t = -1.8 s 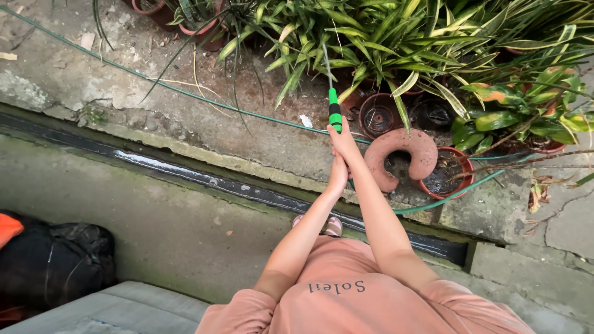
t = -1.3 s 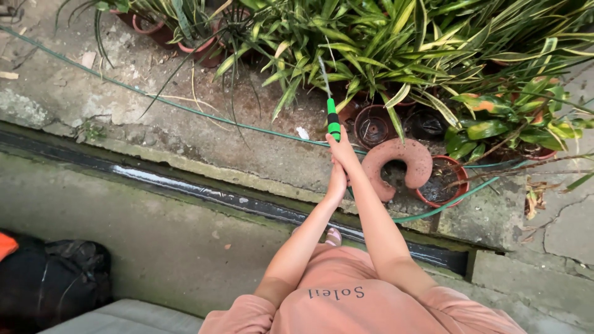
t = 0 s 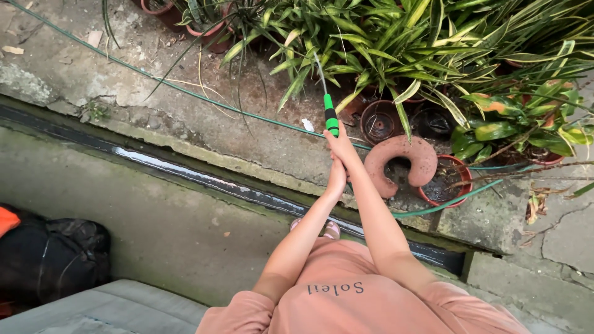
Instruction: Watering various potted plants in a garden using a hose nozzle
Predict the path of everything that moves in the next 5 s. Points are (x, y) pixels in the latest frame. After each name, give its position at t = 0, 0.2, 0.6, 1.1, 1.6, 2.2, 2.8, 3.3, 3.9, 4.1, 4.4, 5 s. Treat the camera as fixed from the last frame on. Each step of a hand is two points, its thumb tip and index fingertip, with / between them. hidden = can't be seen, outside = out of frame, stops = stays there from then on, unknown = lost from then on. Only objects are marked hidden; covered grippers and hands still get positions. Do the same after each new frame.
green and black spray nozzle with garden hose: (330, 115) (332, 116) (334, 115) (364, 83) (372, 79) (368, 89) (370, 89) (371, 89) (370, 81) (373, 77) (386, 74) (397, 73)
left hand: (335, 147)/(350, 154) (337, 147)/(352, 154) (340, 146)/(355, 152) (360, 129)/(373, 136) (372, 126)/(383, 133) (367, 138)/(376, 140) (368, 136)/(378, 139) (370, 136)/(379, 139) (369, 125)/(383, 133) (372, 125)/(385, 134) (385, 121)/(398, 132) (397, 117)/(408, 128)
right hand: (323, 131)/(337, 122) (324, 131)/(339, 122) (327, 132)/(342, 122) (352, 104)/(368, 98) (362, 103)/(376, 95) (357, 111)/(372, 102) (360, 110)/(373, 100) (362, 109)/(374, 100) (359, 101)/(373, 93) (364, 97)/(378, 89) (374, 93)/(388, 86) (383, 95)/(396, 87)

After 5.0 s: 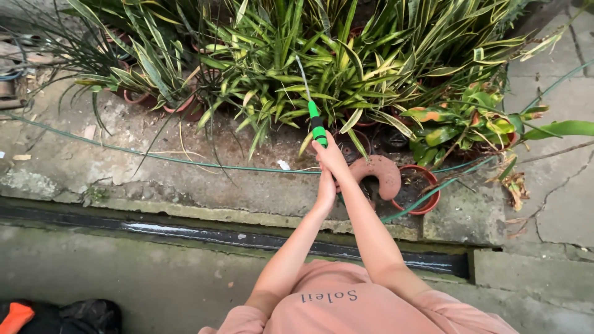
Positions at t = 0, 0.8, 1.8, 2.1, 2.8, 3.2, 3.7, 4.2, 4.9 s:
green and black spray nozzle with garden hose: (316, 123) (325, 130) (351, 127) (360, 126) (369, 124) (374, 125) (378, 127) (377, 129) (368, 122)
left hand: (324, 158)/(338, 163) (331, 167)/(343, 170) (362, 169)/(372, 172) (371, 168)/(381, 169) (380, 166)/(387, 167) (387, 167)/(393, 166) (390, 167)/(395, 166) (387, 168)/(392, 168) (376, 165)/(383, 163)
right hand: (311, 142)/(324, 132) (319, 147)/(331, 136) (350, 148)/(358, 135) (360, 147)/(366, 134) (367, 145)/(372, 132) (372, 145)/(376, 132) (377, 147)/(381, 134) (375, 148)/(379, 136) (365, 146)/(374, 128)

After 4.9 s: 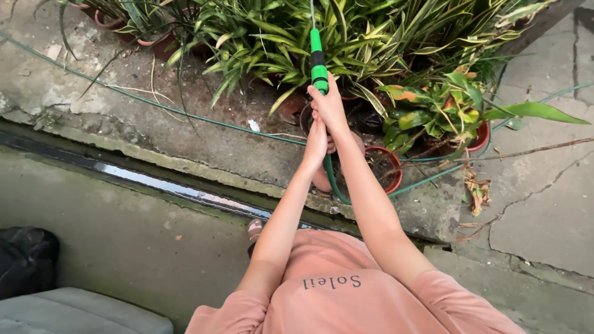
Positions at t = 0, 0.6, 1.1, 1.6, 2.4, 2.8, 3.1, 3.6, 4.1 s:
green and black spray nozzle with garden hose: (318, 61) (250, 47) (209, 38) (211, 30) (229, 71) (228, 59) (224, 58) (208, 45) (207, 43)
left hand: (320, 111)/(331, 114) (254, 104)/(269, 106) (203, 88)/(221, 94) (207, 87)/(224, 95) (223, 105)/(238, 116) (220, 106)/(235, 116) (220, 107)/(237, 118) (199, 99)/(219, 106) (189, 95)/(209, 98)
right hand: (309, 86)/(326, 72) (240, 77)/(261, 58) (194, 63)/(223, 51) (195, 56)/(223, 44) (219, 86)/(236, 79) (213, 79)/(237, 71) (210, 78)/(234, 70) (203, 72)/(228, 58) (208, 72)/(232, 57)

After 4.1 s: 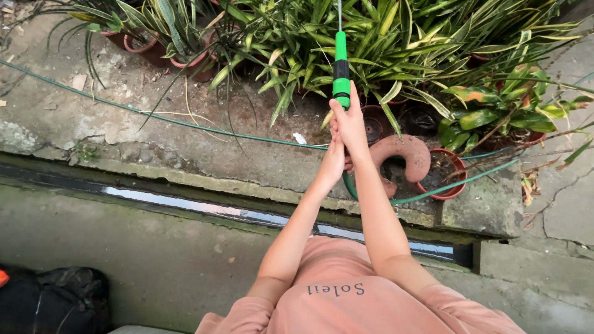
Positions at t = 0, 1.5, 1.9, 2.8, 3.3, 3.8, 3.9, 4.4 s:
green and black spray nozzle with garden hose: (342, 71) (328, 70) (330, 64) (331, 62) (330, 66) (328, 68) stops
right hand: (333, 100)/(352, 82) (323, 101)/(340, 79) (324, 97)/(342, 75) (324, 96)/(342, 73) (324, 97)/(342, 75) (324, 99)/(341, 77) (323, 99)/(341, 78) (319, 100)/(337, 77)

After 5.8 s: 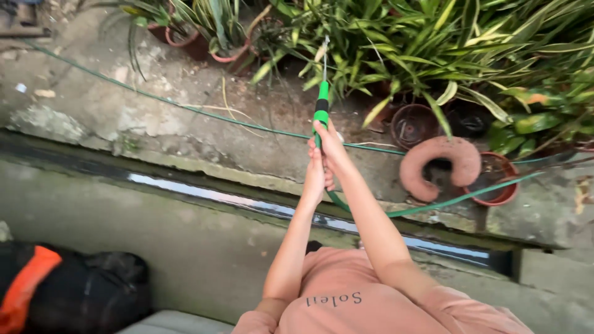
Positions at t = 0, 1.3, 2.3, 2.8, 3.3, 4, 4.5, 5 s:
green and black spray nozzle with garden hose: (322, 107) (310, 84) (173, 68) (279, 72) (263, 79) (274, 100) (272, 109) (274, 110)
left hand: (315, 150)/(326, 162) (298, 124)/(294, 151) (181, 109)/(192, 132) (257, 110)/(258, 133) (246, 126)/(248, 148) (261, 135)/(264, 156) (256, 139)/(258, 160) (258, 140)/(259, 160)
right hand: (315, 123)/(321, 117) (304, 98)/(309, 98) (174, 85)/(184, 84) (268, 80)/(291, 82) (249, 84)/(273, 83) (270, 103)/(289, 105) (265, 112)/(284, 116) (267, 112)/(287, 117)

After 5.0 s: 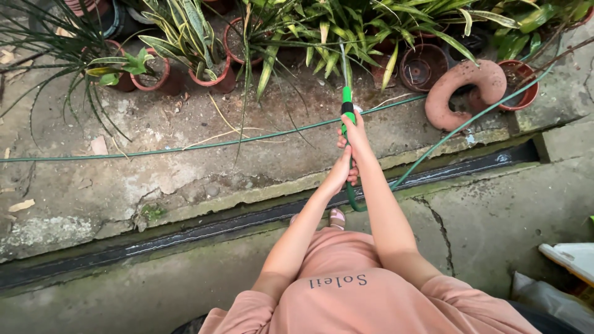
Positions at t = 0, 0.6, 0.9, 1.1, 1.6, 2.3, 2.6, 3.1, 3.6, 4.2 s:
green and black spray nozzle with garden hose: (347, 109) (347, 108) (347, 107) (347, 107) (347, 107) (348, 108) (348, 108) (349, 107) (326, 96) (303, 93)
left hand: (349, 144)/(355, 163) (349, 143)/(356, 162) (350, 143)/(356, 162) (350, 143)/(356, 162) (350, 145)/(356, 163) (350, 146)/(357, 164) (351, 146)/(357, 165) (351, 144)/(358, 163) (334, 138)/(344, 155) (315, 135)/(328, 150)
right hand: (342, 114)/(355, 110) (342, 113)/(354, 109) (342, 112)/(354, 108) (342, 113)/(354, 109) (343, 113)/(354, 109) (343, 114)/(355, 110) (344, 114)/(356, 110) (344, 113)/(356, 110) (320, 115)/(335, 105) (299, 112)/(314, 100)

